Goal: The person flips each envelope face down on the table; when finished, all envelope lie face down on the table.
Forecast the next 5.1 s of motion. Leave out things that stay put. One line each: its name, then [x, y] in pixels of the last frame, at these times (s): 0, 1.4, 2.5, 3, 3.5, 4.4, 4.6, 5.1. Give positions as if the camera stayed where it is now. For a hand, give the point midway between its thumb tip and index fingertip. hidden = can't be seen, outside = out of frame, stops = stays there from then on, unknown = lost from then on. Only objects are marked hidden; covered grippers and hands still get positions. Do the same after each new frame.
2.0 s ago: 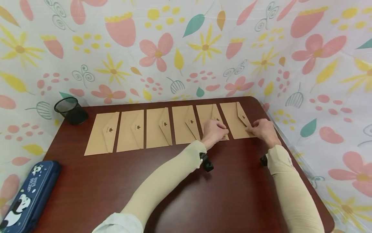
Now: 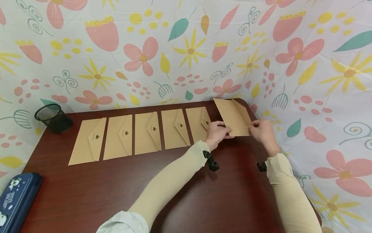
brown paper envelope: [234, 117] [233, 112] [226, 110] [227, 109] [227, 110] [231, 115] [231, 118] [232, 120]
left hand: [237, 127] [235, 128] [245, 121] [243, 124] [239, 125] [234, 130] stops
right hand: [255, 127] [252, 121] [244, 125] [239, 128] [240, 126] [250, 124] [250, 125] [249, 129]

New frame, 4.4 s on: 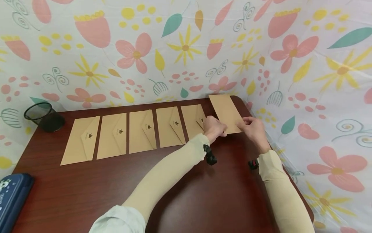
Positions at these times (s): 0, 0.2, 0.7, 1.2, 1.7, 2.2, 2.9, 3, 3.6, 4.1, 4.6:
left hand: [230, 128] [228, 128] [229, 131] [230, 132] [231, 129] [214, 127] [202, 132] [201, 132] [196, 133] [202, 130] [202, 126]
right hand: [245, 122] [245, 123] [245, 126] [245, 127] [239, 122] [218, 132] [217, 137] [217, 136] [223, 134] [224, 134] [221, 129]

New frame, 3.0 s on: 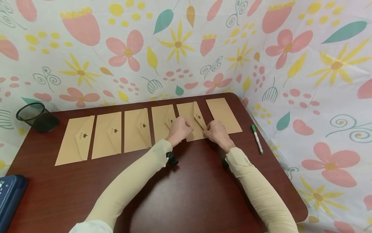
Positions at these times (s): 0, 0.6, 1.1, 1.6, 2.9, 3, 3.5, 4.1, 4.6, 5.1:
brown paper envelope: [192, 120] [194, 120] [195, 117] [194, 116] [197, 111] [197, 111] [191, 106] [195, 109] [196, 113] [197, 118]
left hand: [196, 130] [191, 131] [197, 128] [197, 124] [209, 121] [210, 120] [209, 121] [204, 123] [203, 125] [199, 130]
right hand: [213, 134] [218, 132] [219, 132] [216, 126] [214, 121] [212, 120] [204, 123] [209, 121] [213, 122] [214, 124]

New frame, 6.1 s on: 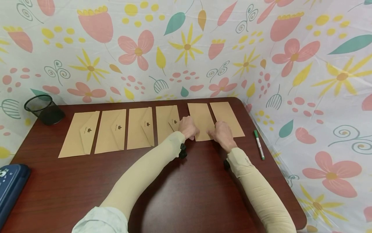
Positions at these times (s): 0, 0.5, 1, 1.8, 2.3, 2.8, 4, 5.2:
left hand: [201, 131] [202, 130] [190, 128] [176, 130] [170, 132] [166, 131] [172, 126] [174, 129]
right hand: [218, 132] [215, 127] [196, 132] [186, 138] [190, 138] [193, 136] [191, 132] [191, 128]

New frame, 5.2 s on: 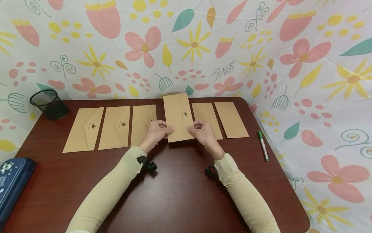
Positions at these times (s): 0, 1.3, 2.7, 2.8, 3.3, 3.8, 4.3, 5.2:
left hand: [179, 128] [189, 121] [181, 123] [180, 124] [177, 129] [178, 132] [178, 132] [175, 124]
right hand: [195, 127] [187, 126] [193, 124] [193, 124] [194, 127] [195, 132] [194, 133] [187, 129]

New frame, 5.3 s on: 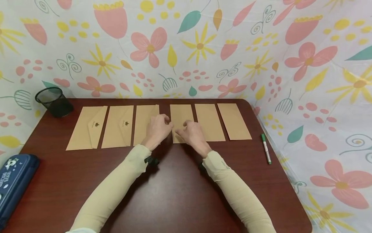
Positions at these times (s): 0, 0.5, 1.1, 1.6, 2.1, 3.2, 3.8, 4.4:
left hand: [176, 122] [161, 121] [148, 124] [144, 127] [145, 127] [150, 126] stops
right hand: [186, 128] [167, 134] [162, 138] [168, 138] [172, 135] [173, 134] [167, 129] [167, 128]

